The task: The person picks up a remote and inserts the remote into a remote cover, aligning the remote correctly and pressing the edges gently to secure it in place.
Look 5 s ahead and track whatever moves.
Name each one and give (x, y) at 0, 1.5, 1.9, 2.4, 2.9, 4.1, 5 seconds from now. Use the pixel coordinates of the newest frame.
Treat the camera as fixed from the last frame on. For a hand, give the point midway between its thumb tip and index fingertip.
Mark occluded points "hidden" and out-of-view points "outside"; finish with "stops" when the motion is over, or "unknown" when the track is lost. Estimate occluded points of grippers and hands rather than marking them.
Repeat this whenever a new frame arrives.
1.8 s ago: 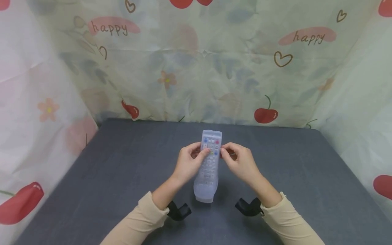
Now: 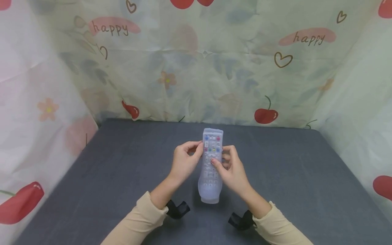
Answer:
left hand: (204, 143) (208, 150) (209, 148) (211, 148) (210, 145) (207, 139) (206, 146)
right hand: (214, 155) (214, 157) (213, 158) (220, 152) (222, 156) (214, 152) (216, 149)

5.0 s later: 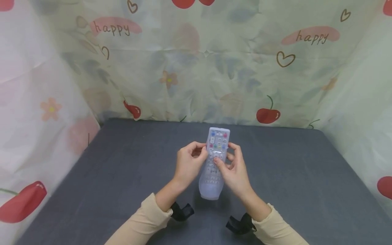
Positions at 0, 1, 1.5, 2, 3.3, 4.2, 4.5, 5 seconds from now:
white remote control: (216, 156) (211, 156) (210, 158) (213, 157) (215, 167) (212, 174) (212, 176) (213, 178)
translucent silicone remote cover: (214, 166) (212, 167) (210, 168) (212, 163) (215, 176) (213, 180) (213, 182) (213, 184)
right hand: (218, 150) (214, 152) (211, 158) (212, 164) (223, 149) (218, 156) stops

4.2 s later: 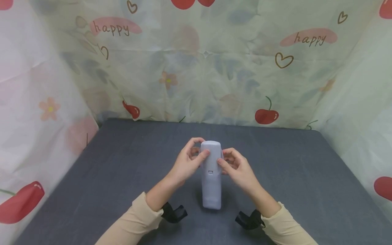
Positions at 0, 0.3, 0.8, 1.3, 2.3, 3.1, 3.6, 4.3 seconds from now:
white remote control: (211, 174) (212, 176) (212, 178) (212, 178) (206, 184) (208, 186) (210, 183) (212, 178)
translucent silicone remote cover: (212, 180) (212, 182) (212, 184) (212, 183) (206, 190) (207, 191) (208, 188) (211, 182)
left hand: (207, 145) (207, 149) (209, 153) (211, 156) (210, 154) (214, 156) (215, 157) (216, 152)
right hand: (217, 156) (219, 157) (219, 158) (218, 160) (220, 160) (226, 155) stops

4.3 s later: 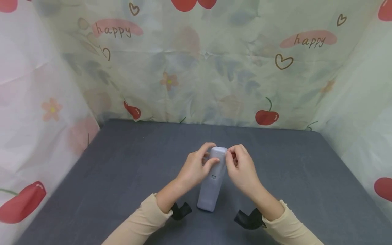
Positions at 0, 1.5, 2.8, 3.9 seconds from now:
left hand: (217, 153) (213, 147) (210, 147) (206, 160)
right hand: (225, 154) (221, 150) (221, 149) (216, 157)

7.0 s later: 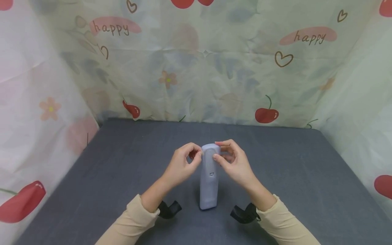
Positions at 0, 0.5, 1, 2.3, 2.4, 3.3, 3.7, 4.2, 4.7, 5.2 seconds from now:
translucent silicone remote cover: (209, 179) (210, 179) (209, 181) (210, 178) (210, 178) (212, 178) (209, 177) (211, 176) (210, 177) (213, 170)
left hand: (202, 154) (202, 154) (205, 150) (206, 148) (206, 149) (206, 145) (209, 147) (208, 150) (208, 148) (205, 143)

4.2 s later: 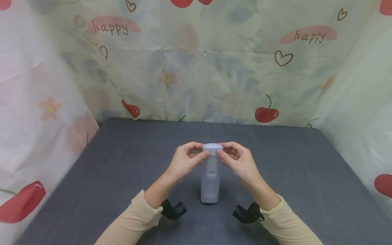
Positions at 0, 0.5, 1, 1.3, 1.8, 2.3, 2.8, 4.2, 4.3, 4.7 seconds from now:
white remote control: (211, 174) (210, 174) (212, 168) (214, 162) (211, 159) (211, 152) (211, 142) (212, 140) (211, 142) (210, 152)
translucent silicone remote cover: (211, 176) (210, 177) (212, 170) (214, 162) (211, 158) (211, 155) (211, 145) (212, 142) (211, 144) (210, 154)
left hand: (208, 149) (208, 148) (205, 142) (203, 145) (206, 154) (205, 155) (204, 151) (209, 163) (208, 164) (208, 169)
right hand: (217, 148) (217, 146) (216, 152) (219, 150) (216, 157) (217, 160) (216, 156) (214, 157) (214, 158) (214, 165)

